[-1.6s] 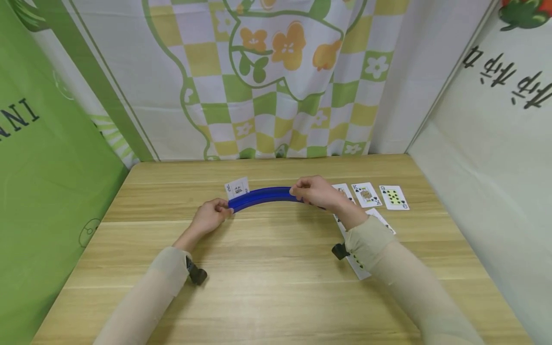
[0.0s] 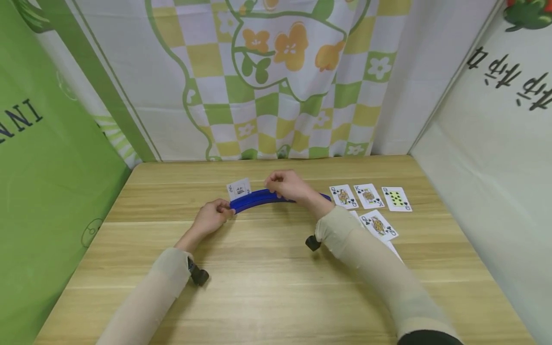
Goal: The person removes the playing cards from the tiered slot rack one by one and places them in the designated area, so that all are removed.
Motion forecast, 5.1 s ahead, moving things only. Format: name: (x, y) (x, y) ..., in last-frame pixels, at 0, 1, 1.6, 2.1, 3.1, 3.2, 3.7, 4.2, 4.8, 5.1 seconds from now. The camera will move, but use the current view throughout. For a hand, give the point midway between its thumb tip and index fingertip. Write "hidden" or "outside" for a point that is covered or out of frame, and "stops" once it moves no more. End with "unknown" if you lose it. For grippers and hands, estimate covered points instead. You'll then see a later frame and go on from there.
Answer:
black and white joker card: (240, 191) (240, 190) (241, 189) (249, 188) (276, 190) (278, 190) (291, 192) (305, 194) (323, 198) (330, 198)
right hand: (269, 185) (254, 178) (252, 177) (259, 175) (286, 177) (289, 177) (301, 178) (316, 180) (333, 184) (341, 185)

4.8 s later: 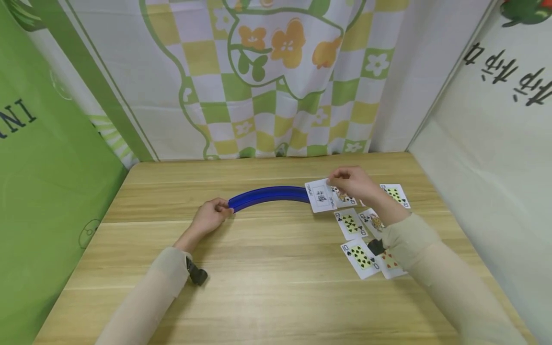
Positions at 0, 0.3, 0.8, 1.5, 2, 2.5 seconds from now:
black and white joker card: (321, 196) (329, 196) (345, 198) (371, 202) (392, 210) (410, 219)
right hand: (331, 182) (339, 183) (357, 185) (383, 187) (401, 196) (417, 204)

